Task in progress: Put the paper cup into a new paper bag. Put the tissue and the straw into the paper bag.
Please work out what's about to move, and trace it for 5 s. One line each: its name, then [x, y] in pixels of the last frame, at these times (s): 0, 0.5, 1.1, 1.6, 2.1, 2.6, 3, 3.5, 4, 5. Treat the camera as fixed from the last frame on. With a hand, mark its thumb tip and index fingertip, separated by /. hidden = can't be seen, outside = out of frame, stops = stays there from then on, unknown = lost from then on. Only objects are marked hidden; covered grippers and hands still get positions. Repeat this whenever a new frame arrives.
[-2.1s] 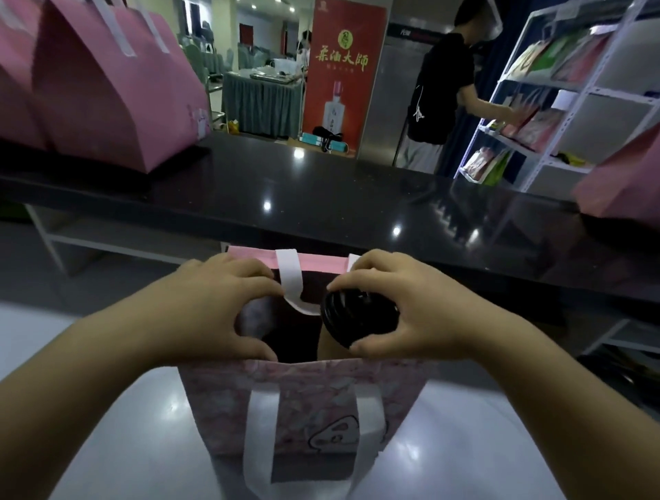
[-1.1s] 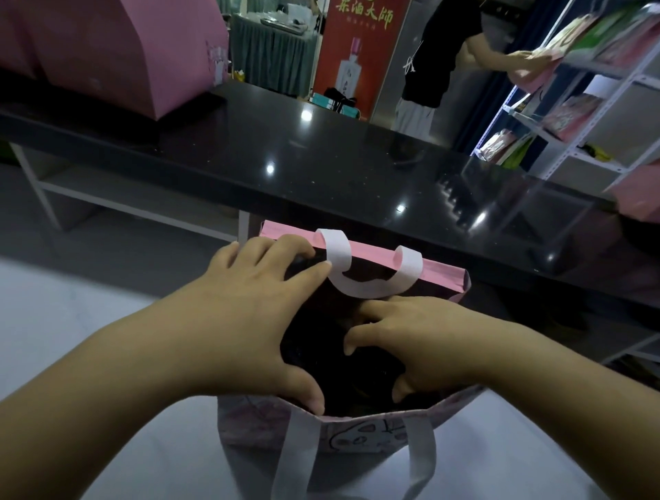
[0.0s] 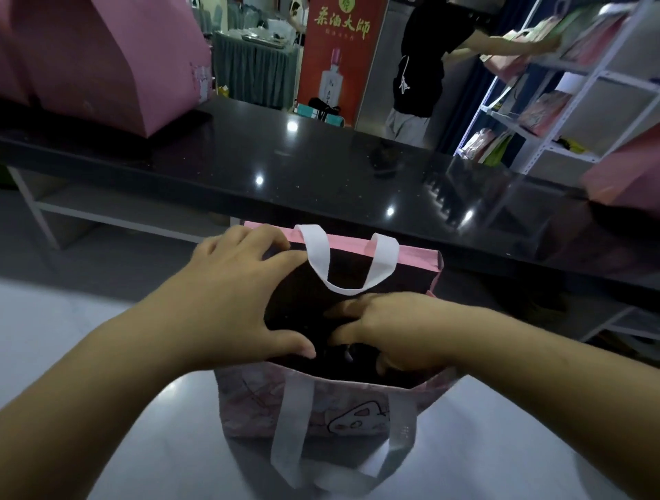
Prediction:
pink cat-print bag with white handles: [330, 371] [308, 328] stops
left hand: [323, 355]/[318, 247] [433, 323]/[386, 277] outside outside outside outside outside outside outside outside
right hand: [373, 354]/[322, 336] [540, 346]/[497, 306] outside outside outside outside outside outside outside outside

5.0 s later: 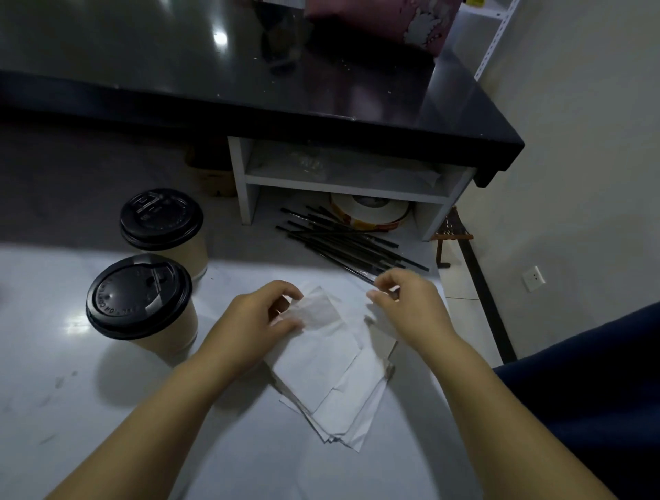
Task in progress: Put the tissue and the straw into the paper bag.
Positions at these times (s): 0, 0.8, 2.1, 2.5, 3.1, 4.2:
white tissue: [315, 350] [315, 341] [298, 316] [216, 350] outside outside
wrapped black straw: [351, 268] [354, 258] [366, 237] [354, 249] outside outside
left hand: [303, 321]/[303, 302] [302, 315]/[303, 291] [273, 299]/[270, 305] [186, 322]/[181, 330] outside unknown
right hand: [368, 288]/[372, 285] [389, 281]/[383, 270] [403, 262]/[395, 262] [374, 287]/[376, 277] outside outside

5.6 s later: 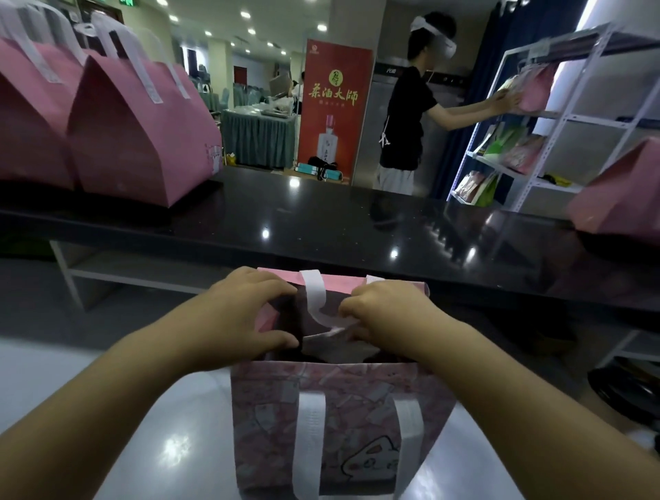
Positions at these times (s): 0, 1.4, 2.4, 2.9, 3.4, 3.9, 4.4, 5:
pink cat-print bag with white handles: [335, 392] [327, 385] [327, 382] [322, 388] [325, 387] [329, 383] [329, 386] [332, 402]
left hand: [302, 340]/[309, 284] [292, 349]/[308, 335] [408, 287]/[415, 282] [423, 293]/[408, 281] [304, 364]/[283, 292] [291, 342]/[305, 318] [289, 339]/[302, 323] [273, 364]/[293, 325]
right hand: [341, 322]/[334, 305] [404, 366]/[396, 356] [435, 329]/[429, 322] [426, 366]/[422, 337] [419, 371]/[414, 342] [409, 359]/[399, 342] [405, 347]/[392, 328] [424, 357]/[415, 337]

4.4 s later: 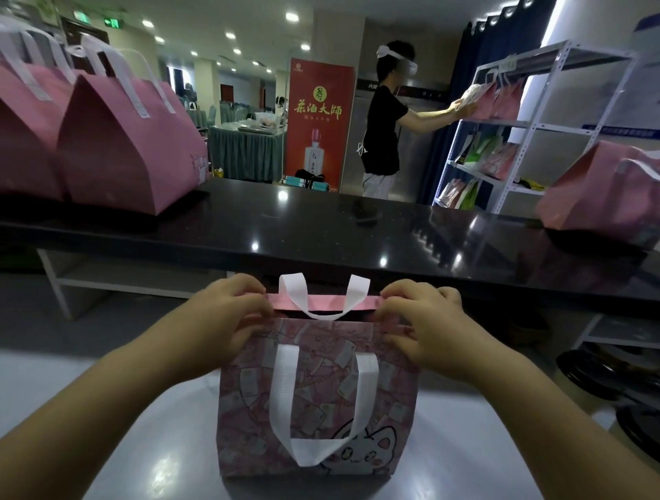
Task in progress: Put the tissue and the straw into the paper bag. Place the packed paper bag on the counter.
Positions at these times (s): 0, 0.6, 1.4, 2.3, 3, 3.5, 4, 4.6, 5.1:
pink cat-print bag with white handles: [318, 387] [320, 400] [322, 406] [318, 403] [298, 350] [290, 223] [286, 209] [255, 198] [239, 183]
left hand: [271, 327]/[283, 313] [256, 352]/[274, 312] [306, 334]/[304, 316] [274, 330]/[281, 325] [193, 283]/[233, 264] [147, 96]/[150, 65] [210, 157]/[217, 147] [175, 166]/[184, 155] [169, 152]/[166, 139]
right hand: [379, 332]/[367, 315] [398, 340]/[388, 321] [334, 328]/[339, 319] [381, 340]/[390, 339] [391, 273]/[377, 267] [349, 85]/[348, 67] [265, 93]/[270, 85] [245, 172]/[245, 160] [232, 165]/[239, 151]

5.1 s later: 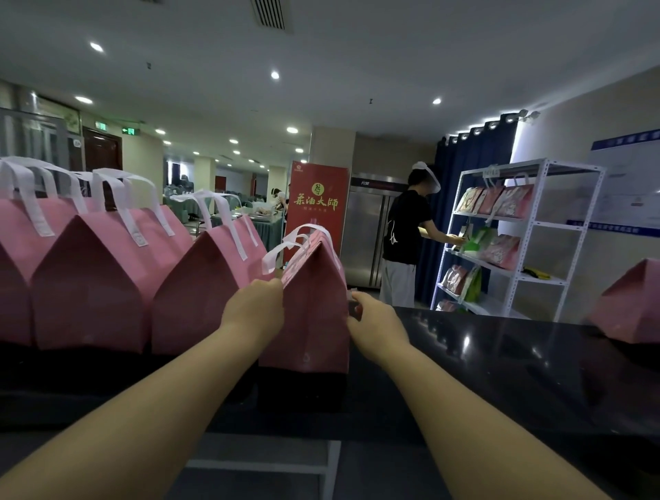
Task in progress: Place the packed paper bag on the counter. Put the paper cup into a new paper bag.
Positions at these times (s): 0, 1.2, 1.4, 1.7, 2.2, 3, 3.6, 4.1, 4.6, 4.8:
left hand: [278, 300]/[273, 285] outside unknown
right hand: [345, 312]/[345, 294] outside outside outside unknown

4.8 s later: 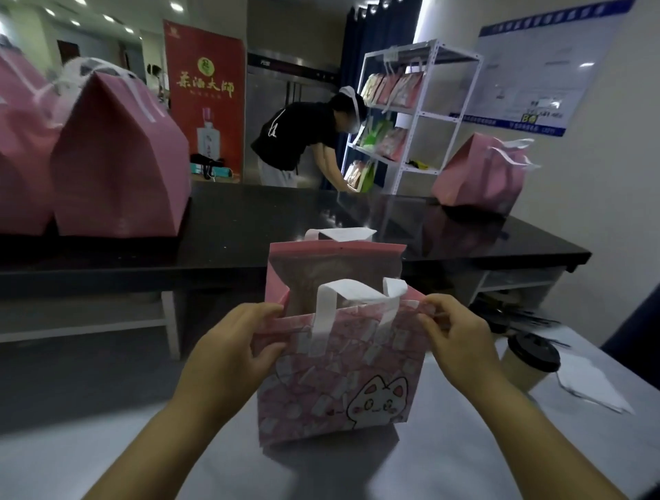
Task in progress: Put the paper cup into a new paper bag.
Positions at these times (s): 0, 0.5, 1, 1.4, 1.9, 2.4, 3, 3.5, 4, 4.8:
pink cat-print bag with white handles: [340, 350] [361, 350] [374, 347] [374, 347] [374, 347] [374, 347] [355, 350] [372, 354] [370, 356] [359, 351]
paper cup with black lid: [528, 362] [528, 362] [528, 362] [538, 366] [541, 347] [530, 249] [378, 283] [347, 327] [329, 369] hidden
left hand: [285, 353]/[282, 311] [326, 330]/[302, 298] [564, 357]/[535, 343] [537, 382]/[518, 362] [560, 369]/[536, 357] [495, 265]/[467, 258] [298, 292]/[314, 279] [332, 351]/[320, 295] [324, 338]/[320, 263] [324, 292]/[323, 271]
right hand: [419, 317]/[416, 307] [450, 318]/[447, 298] [556, 354]/[549, 344] [535, 359]/[532, 329] [540, 336]/[526, 306] [547, 248]/[522, 203] [387, 300]/[356, 252] [358, 341]/[317, 306] [346, 374]/[299, 345] [382, 292]/[356, 282]

